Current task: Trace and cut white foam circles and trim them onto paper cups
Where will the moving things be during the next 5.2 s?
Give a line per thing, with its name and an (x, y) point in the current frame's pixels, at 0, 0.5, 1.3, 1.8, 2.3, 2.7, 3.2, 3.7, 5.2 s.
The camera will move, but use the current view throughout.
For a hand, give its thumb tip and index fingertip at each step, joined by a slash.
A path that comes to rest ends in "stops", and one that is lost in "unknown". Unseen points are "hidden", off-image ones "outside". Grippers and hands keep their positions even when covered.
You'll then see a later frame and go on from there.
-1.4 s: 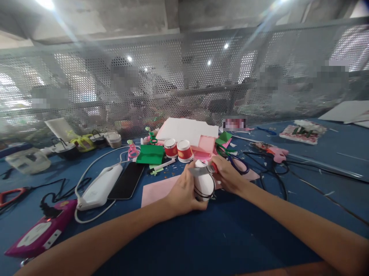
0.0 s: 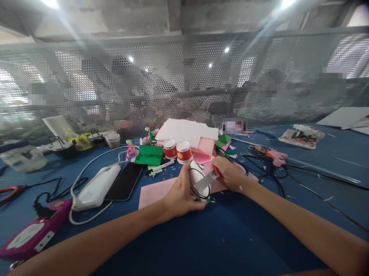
red utility knife: (214, 175) (214, 175) (211, 177) (214, 178) (216, 166) (213, 168) (212, 170) (213, 173) (209, 169)
left hand: (206, 202)/(194, 161) (204, 202)/(194, 163) (203, 203)/(196, 166) (201, 207)/(200, 168) unknown

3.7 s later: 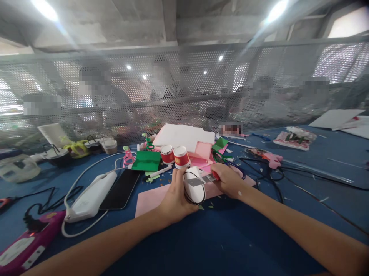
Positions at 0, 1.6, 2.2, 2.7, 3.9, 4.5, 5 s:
paper cup with white foam top: (194, 186) (194, 184) (189, 182) (193, 185) (194, 186) (189, 180) (189, 184)
red utility knife: (211, 177) (206, 174) (202, 177) (207, 180) (214, 167) (209, 180) (208, 182)
left hand: (195, 204)/(191, 169) (208, 207)/(195, 166) (203, 192)/(193, 172) (205, 202)/(197, 179) (208, 202)/(193, 176) (206, 191)/(188, 179) (206, 196)/(188, 181)
right hand: (214, 178)/(216, 178) (209, 177)/(211, 177) (204, 178)/(207, 180) (211, 175)/(211, 178) (213, 172)/(216, 174) (213, 179)/(214, 180) (210, 177)/(209, 180)

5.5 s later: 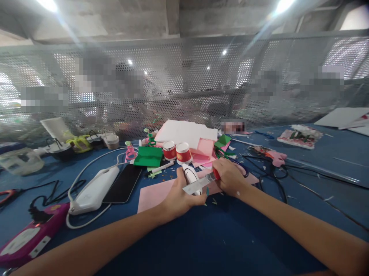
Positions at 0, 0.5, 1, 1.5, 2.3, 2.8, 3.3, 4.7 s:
paper cup with white foam top: (192, 180) (194, 182) (194, 182) (196, 184) (192, 175) (193, 178) (193, 178) (198, 185)
left hand: (207, 193)/(193, 177) (210, 193)/(195, 176) (207, 192)/(193, 176) (205, 200)/(194, 178) (202, 187)/(186, 164) (204, 192)/(191, 172) (206, 189)/(190, 171) (203, 202)/(194, 178)

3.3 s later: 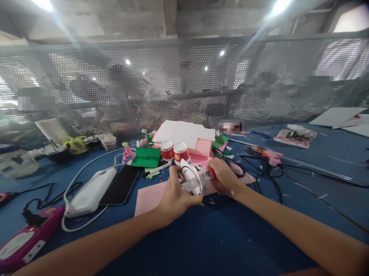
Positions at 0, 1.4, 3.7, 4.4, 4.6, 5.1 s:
paper cup with white foam top: (191, 179) (196, 185) (192, 175) (185, 173) (186, 174) hidden
left hand: (204, 190)/(188, 172) (201, 202)/(192, 178) (206, 192)/(186, 158) (198, 182)/(184, 165) (199, 185)/(185, 166) unknown

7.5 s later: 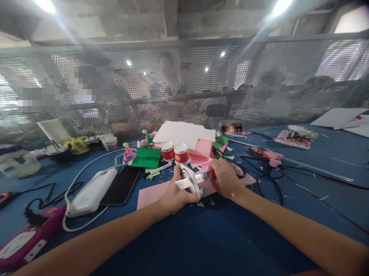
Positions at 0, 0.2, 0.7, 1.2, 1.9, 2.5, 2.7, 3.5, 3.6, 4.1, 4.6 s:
paper cup with white foam top: (190, 180) (196, 185) (190, 177) (186, 174) (188, 176) (189, 178) (190, 179) (193, 182) (193, 181) stops
red utility knife: (206, 175) (207, 174) (214, 160) (207, 174) (206, 176) (207, 176) (207, 177) (206, 179) (205, 179) (206, 174) (208, 175)
left hand: (203, 194)/(189, 173) (205, 204)/(196, 176) (207, 187)/(185, 167) (204, 183)/(185, 166) unknown
right hand: (211, 172)/(211, 175) (209, 172)/(209, 175) (217, 164)/(218, 165) (215, 175)/(213, 175) (211, 175)/(211, 175) (211, 175)/(211, 176) (211, 175)/(211, 177) (207, 173)/(207, 177) (207, 173)/(206, 178) (209, 172)/(209, 175) (211, 173)/(212, 175)

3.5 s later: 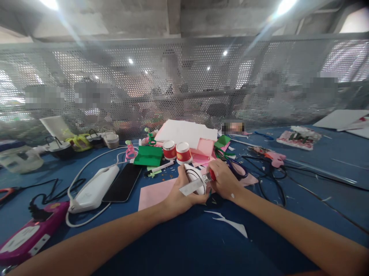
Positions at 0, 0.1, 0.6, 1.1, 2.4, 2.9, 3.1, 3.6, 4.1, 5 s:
paper cup with white foam top: (195, 180) (195, 180) (192, 178) (193, 179) hidden (191, 172) (193, 173) (195, 175) (197, 179) (192, 171)
red utility knife: (208, 178) (207, 178) (208, 173) (210, 174) (209, 173) (210, 171) (210, 170) (210, 172) (210, 174) (204, 173)
right hand: (208, 172)/(209, 176) (209, 172)/(208, 177) (211, 172)/(211, 174) (213, 172)/(213, 174) (218, 175)/(216, 173) (218, 173)/(216, 172) (220, 173)/(215, 172) (217, 173)/(214, 172) (214, 171)/(214, 174) (211, 172)/(209, 172)

